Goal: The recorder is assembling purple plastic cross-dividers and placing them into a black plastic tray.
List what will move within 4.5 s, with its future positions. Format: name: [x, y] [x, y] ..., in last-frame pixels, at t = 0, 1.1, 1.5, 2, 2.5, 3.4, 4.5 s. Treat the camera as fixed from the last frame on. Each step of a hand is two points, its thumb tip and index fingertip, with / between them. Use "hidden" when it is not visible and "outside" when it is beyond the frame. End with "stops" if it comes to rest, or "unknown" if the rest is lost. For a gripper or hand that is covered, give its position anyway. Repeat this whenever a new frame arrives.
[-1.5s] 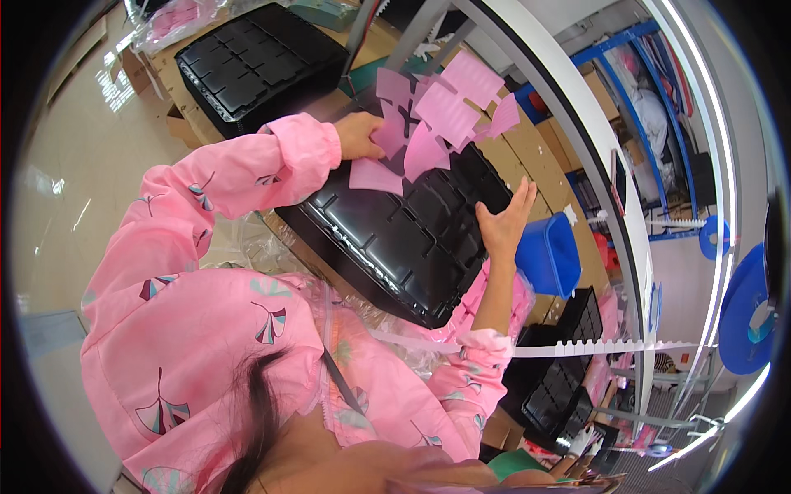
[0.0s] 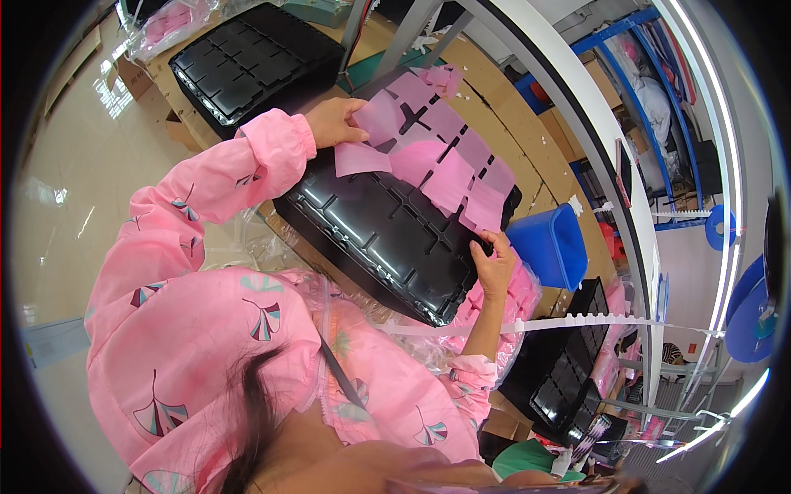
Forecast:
pink foam sheet with cross cutouts: [433, 154] [410, 173] [409, 179] [408, 181] [405, 180] [403, 189] [405, 192]
left hand: [365, 137]/[375, 113] [344, 146]/[360, 121] [340, 149]/[356, 126] [336, 150]/[353, 127] [333, 149]/[349, 125] [413, 138]/[416, 112] [403, 137]/[400, 99]
right hand: [474, 244]/[481, 235] [471, 271]/[472, 260] [466, 286]/[465, 271] [458, 291]/[458, 274] [449, 297]/[453, 277] [477, 186]/[495, 184] [473, 200]/[498, 200]

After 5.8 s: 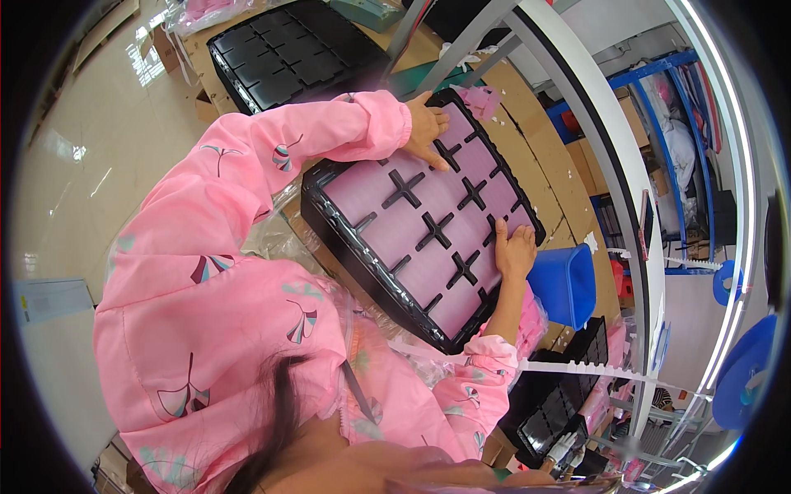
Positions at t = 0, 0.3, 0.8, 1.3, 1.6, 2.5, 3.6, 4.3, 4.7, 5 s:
pink foam sheet with cross cutouts: [430, 212] [432, 216] [439, 213] [437, 213] [432, 211] [439, 208] [438, 210] [430, 210] [428, 197] hidden
black plastic tray: [426, 222] [426, 222] [426, 222] [426, 222] [426, 222] [426, 222] [434, 216] [422, 217] [418, 213] outside
left hand: [441, 168]/[444, 122] [433, 172]/[432, 134] [336, 254]/[365, 192] [336, 257]/[366, 195] [328, 266]/[354, 201] [344, 258]/[374, 191] [333, 242]/[355, 211] [351, 284]/[364, 260] [389, 232]/[402, 224] [280, 62]/[280, 48]
right hand: [499, 220]/[524, 225] [496, 252]/[511, 252] [429, 329]/[457, 310] [427, 324]/[454, 305] [425, 342]/[449, 321] [418, 326]/[450, 304] [429, 334]/[441, 321] [441, 338]/[457, 325] [442, 334]/[464, 318] [507, 346]/[540, 333]

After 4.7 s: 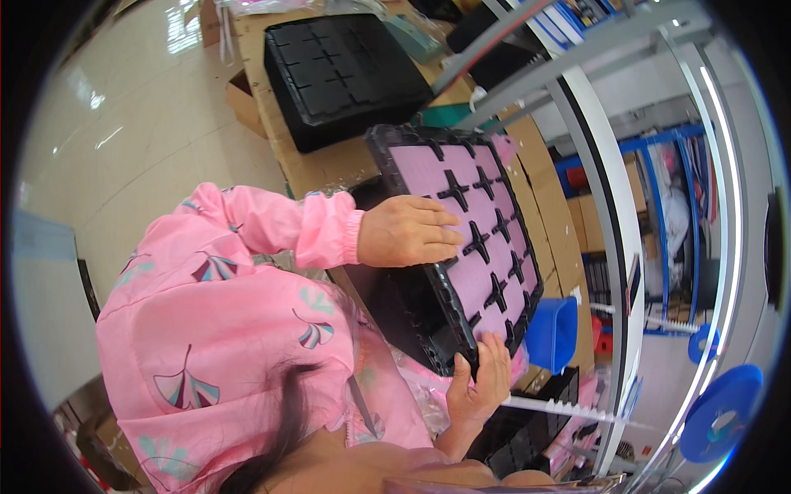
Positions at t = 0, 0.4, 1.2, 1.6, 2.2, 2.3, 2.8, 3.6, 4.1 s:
black plastic tray: [467, 241] [499, 28] [354, 57] [358, 61] [363, 72] stops
long white sticker backing strip: [550, 406] [550, 406] [550, 406] [550, 406] [550, 406] [550, 406] [544, 404] [556, 387] [539, 379]
left hand: [436, 253]/[449, 247] [374, 67]/[375, 54] [312, 50]/[302, 60] [322, 62]/[296, 59] [393, 84]/[397, 72] [459, 131]/[470, 122] [521, 392]/[524, 365] [518, 364]/[514, 360] [507, 356]/[500, 352]
right hand: [461, 354]/[484, 342] [521, 369]/[550, 361] [460, 335]/[481, 325] [456, 339]/[470, 332] [507, 406]/[524, 409] [511, 410]/[528, 425] [482, 380]/[480, 377] [487, 374]/[508, 379] [483, 361]/[491, 366]

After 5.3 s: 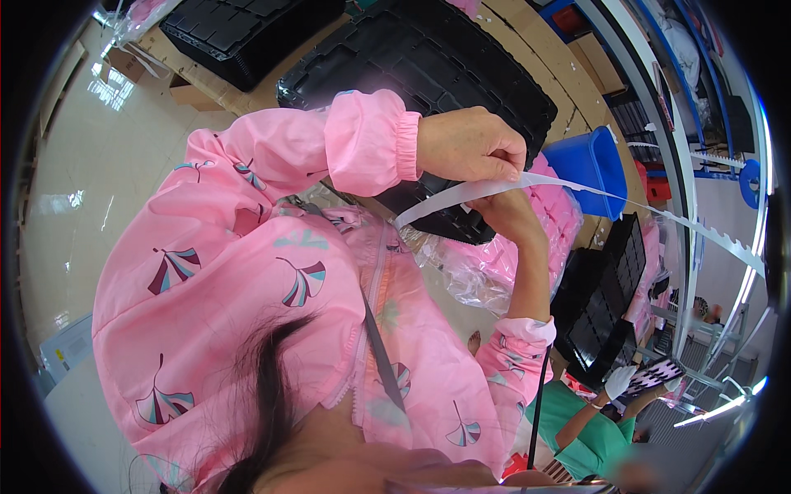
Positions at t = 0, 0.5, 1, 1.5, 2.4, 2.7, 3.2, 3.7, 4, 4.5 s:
long white sticker backing strip: [519, 182] [536, 185] [572, 204] [574, 205] [555, 179] [550, 175] [553, 160] [523, 217] [515, 202] [542, 172]
small white adhesive tab: hidden hidden hidden hidden [514, 199] [512, 193] [415, 128] [333, 87] [323, 91] [328, 88]
left hand: [512, 176]/[508, 172] [512, 179]/[508, 176] [504, 197]/[500, 172] [545, 200]/[541, 191] [528, 188]/[517, 185] [529, 181]/[515, 180] [531, 175]/[521, 173] [523, 232]/[513, 222] [518, 222]/[515, 214] [529, 198]/[525, 195]
right hand: [472, 201]/[469, 191] [490, 196]/[502, 176] [523, 192]/[524, 189] [493, 194]/[495, 191] [496, 205]/[513, 204] [497, 199]/[510, 198] [550, 194]/[553, 194] [350, 80]/[353, 80] [340, 86]/[345, 85] [373, 70]/[378, 52]

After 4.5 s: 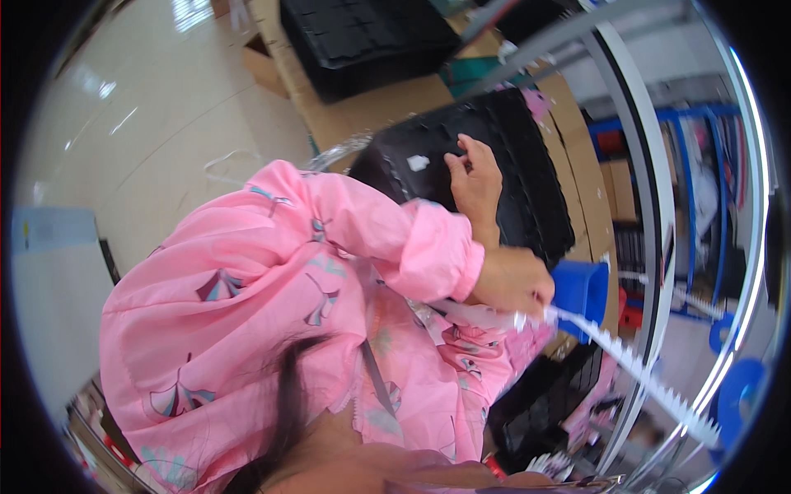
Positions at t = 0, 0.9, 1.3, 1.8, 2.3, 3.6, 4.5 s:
long white sticker backing strip: [562, 315] [577, 299] [575, 297] [567, 300] [571, 296] [562, 349] [557, 322]
small white adhesive tab: hidden hidden [564, 291] [551, 293] hidden [554, 231] [558, 232]
left hand: [536, 316]/[532, 311] [558, 293]/[549, 295] [555, 281]/[545, 287] [550, 284]/[541, 288] [560, 287]/[551, 293] [535, 327]/[528, 329] [549, 316]/[546, 309]
right hand: [452, 157]/[463, 142] [549, 294]/[563, 295] [544, 289]/[554, 292] [539, 292]/[544, 294] [568, 311]/[569, 312] [553, 226]/[557, 216] [525, 319]/[538, 322]

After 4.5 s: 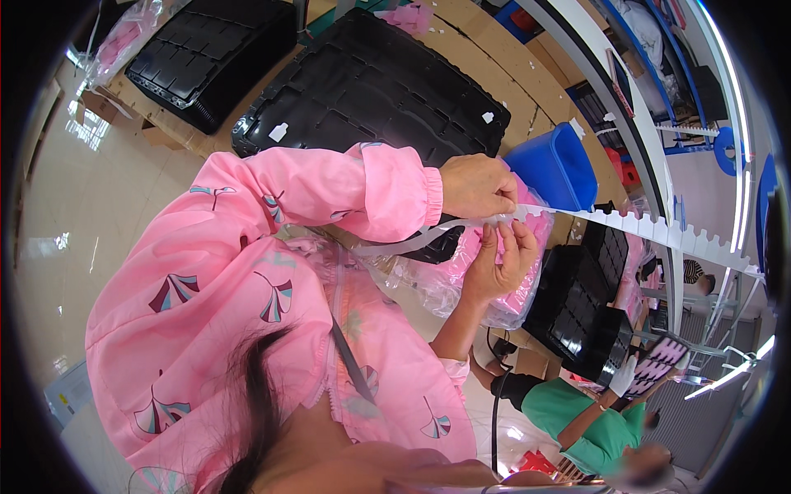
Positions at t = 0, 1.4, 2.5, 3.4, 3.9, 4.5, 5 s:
long white sticker backing strip: [525, 211] [547, 236] stops
small white adhesive tab: [497, 220] [379, 44] [364, 36] [349, 30] stops
left hand: [510, 208]/[506, 202] [341, 184]/[348, 179] [330, 181]/[338, 176] [288, 126]/[292, 126] [286, 130]/[288, 127] [282, 135]/[276, 132] [282, 134]/[279, 131]
right hand: [487, 225]/[503, 221] [387, 41]/[388, 41] [374, 32]/[376, 20] [450, 168]/[449, 162] [445, 171]/[446, 165] stops

